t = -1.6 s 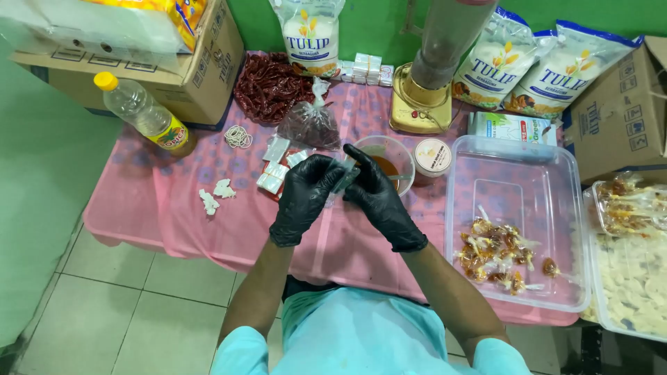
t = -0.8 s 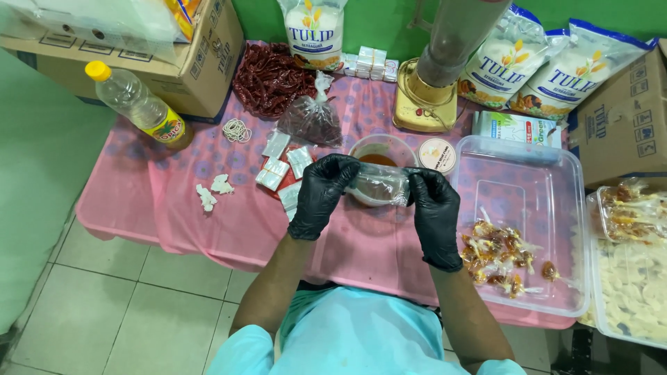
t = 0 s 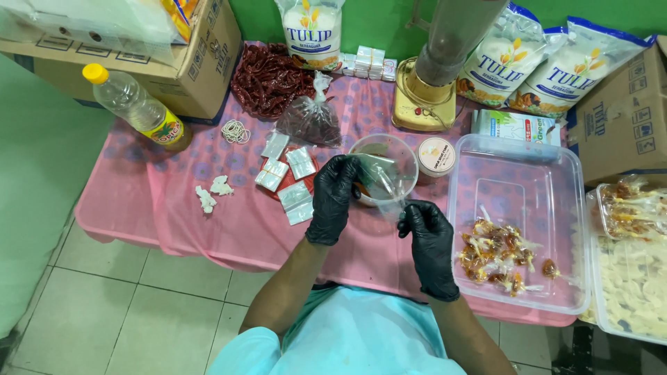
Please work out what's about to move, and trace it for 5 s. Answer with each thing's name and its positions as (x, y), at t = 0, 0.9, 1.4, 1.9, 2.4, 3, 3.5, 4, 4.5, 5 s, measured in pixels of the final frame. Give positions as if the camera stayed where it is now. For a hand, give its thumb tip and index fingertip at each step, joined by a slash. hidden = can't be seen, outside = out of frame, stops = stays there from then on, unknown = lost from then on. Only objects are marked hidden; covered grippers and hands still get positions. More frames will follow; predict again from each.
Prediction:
small clear plastic bag: (381, 187) (375, 204) (388, 192) (380, 193) (395, 186) (383, 187) (381, 192) (395, 181) (390, 185) (399, 175)
left hand: (354, 157)/(356, 166) (387, 180)/(376, 177) (378, 172)/(379, 181) (377, 165)/(371, 166) (380, 187)/(381, 182) (377, 169)/(372, 173) (325, 162)/(331, 168) (301, 190)/(277, 169) (347, 170)/(344, 150) (397, 179)/(388, 167)
right hand: (410, 208)/(409, 205) (387, 176)/(388, 166) (395, 163)/(393, 163) (379, 172)/(384, 162) (410, 160)/(404, 168) (430, 160)/(396, 152) (396, 179)/(399, 179) (419, 169)/(418, 164) (406, 173)/(403, 172) (418, 169)/(415, 173)

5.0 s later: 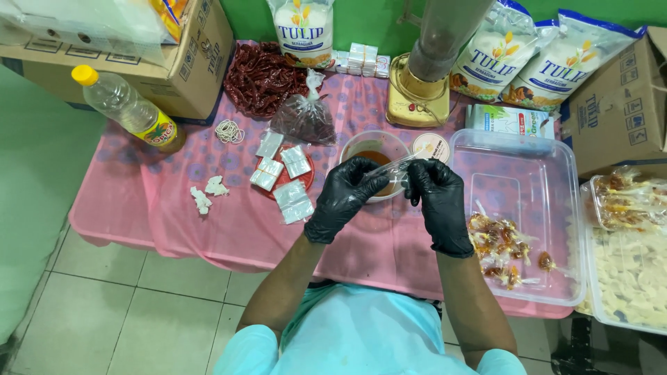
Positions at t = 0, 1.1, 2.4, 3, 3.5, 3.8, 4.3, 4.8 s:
small clear plastic bag: (393, 171) (376, 175) (385, 180) (381, 169) (391, 176) (375, 164) (376, 166) (378, 169)
left hand: (391, 175)/(382, 163) (385, 176)/(385, 172) (358, 165)/(363, 178) (393, 162)/(392, 181) (395, 181)/(390, 187) (382, 169)/(389, 183) (379, 169)/(370, 156) (372, 167)/(370, 165)
right hand: (412, 165)/(409, 168) (400, 170)/(390, 160) (409, 185)/(407, 191) (386, 174)/(398, 162) (404, 160)/(399, 159) (388, 166)/(399, 161) (388, 169)/(392, 166) (388, 164)/(384, 165)

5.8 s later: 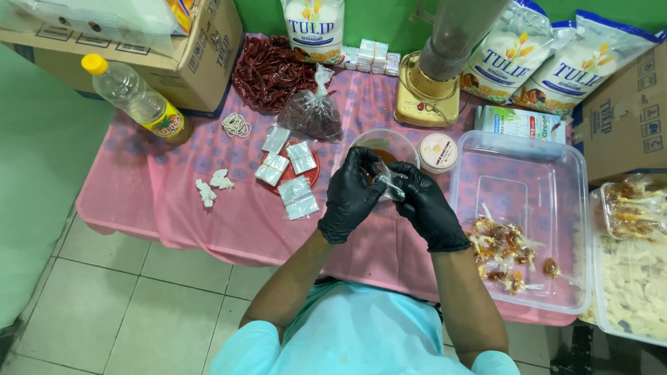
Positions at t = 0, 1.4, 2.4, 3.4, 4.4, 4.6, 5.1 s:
small clear plastic bag: (389, 181) (392, 172) (390, 176) (389, 184) (394, 182) (382, 178) (361, 167)
left hand: (383, 177)/(377, 160) (387, 158)/(384, 161) (401, 184)/(402, 163) (410, 191)/(405, 180) (405, 191)/(401, 175) (401, 186)/(393, 170) (386, 171)/(376, 154)
right hand: (395, 180)/(389, 165) (392, 193)/(396, 180) (401, 192)/(395, 183) (399, 184)/(395, 173) (410, 176)/(410, 167) (435, 165)/(433, 158) (397, 160)/(405, 150)

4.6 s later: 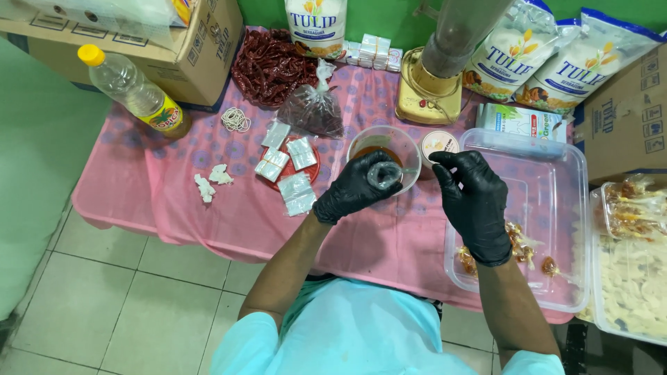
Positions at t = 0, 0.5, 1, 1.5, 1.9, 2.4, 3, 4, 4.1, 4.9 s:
small clear plastic bag: (384, 175) (362, 164) (368, 164) (360, 165) (350, 161) (349, 160) (357, 164) (359, 162) (359, 163) (346, 148)
metal spoon: hidden (393, 169) (391, 169) (388, 168) (381, 164) (384, 167) (385, 166) (392, 160) (387, 161) (401, 163)
left hand: (403, 184)/(394, 167) (388, 169)/(378, 151) (392, 166)/(382, 151) (383, 166)/(374, 152) (370, 159)/(361, 147) (372, 160)/(360, 147) (377, 162)/(367, 152) (372, 157)/(367, 153) (371, 156)/(366, 153) (363, 143)/(356, 139)
right hand: (437, 163)/(435, 156) (398, 157)/(407, 147) (370, 167)/(372, 154) (394, 154)/(399, 145) (383, 162)/(386, 164) (388, 165)/(391, 166) (389, 167)/(392, 169) (394, 150)/(396, 154) (391, 156)/(391, 160) (438, 156)/(429, 158)

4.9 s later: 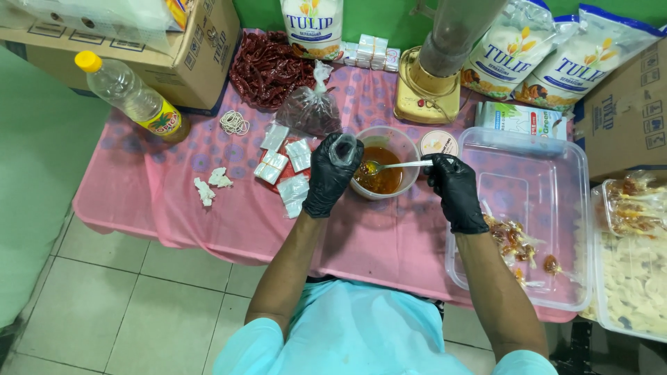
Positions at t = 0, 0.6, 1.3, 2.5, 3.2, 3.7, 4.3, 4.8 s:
small clear plastic bag: (344, 151) (352, 149) (352, 150) (375, 146) stops
metal spoon: (399, 165) (420, 159) (425, 154) (425, 137) (397, 155) (396, 164) (398, 165) (403, 165)
left hand: (361, 145)/(354, 142) (369, 146)/(359, 140) (365, 146)/(358, 144) (389, 145)/(380, 137) (393, 149)/(383, 139) stops
right hand: (436, 158)/(428, 159) (459, 151)/(450, 148) (469, 147)/(460, 145) (476, 126)/(467, 123) (418, 152)/(411, 155) (417, 174)/(411, 167) (421, 174)/(419, 170) (431, 173)/(425, 169)

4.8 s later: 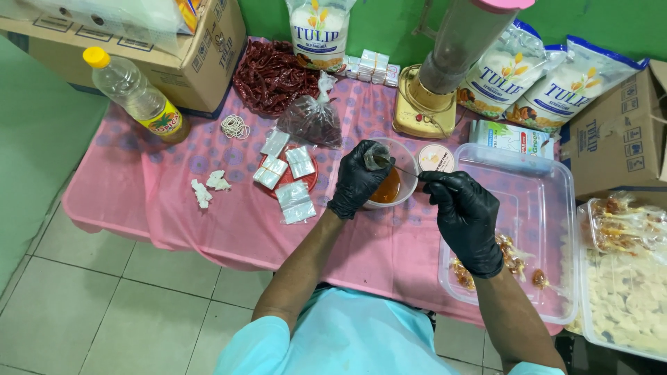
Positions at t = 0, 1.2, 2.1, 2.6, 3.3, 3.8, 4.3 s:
small clear plastic bag: (377, 158) (360, 154) (356, 154) (351, 152) (352, 154) (359, 157) (367, 162)
metal spoon: (407, 173) (391, 177) (389, 178) (403, 173) (420, 163) (422, 148) (406, 154)
left hand: (393, 161)/(383, 151) (379, 153)/(368, 146) (373, 152)/(364, 146) (369, 149)/(358, 142) (371, 151)/(360, 145) (375, 152)/(365, 147) (385, 160)/(373, 151)
right hand: (435, 181)/(428, 177) (392, 169)/(393, 173) (413, 164)/(407, 170) (443, 164)/(433, 166) (461, 156)/(453, 154) (470, 138)/(461, 136) (436, 138)/(426, 142)

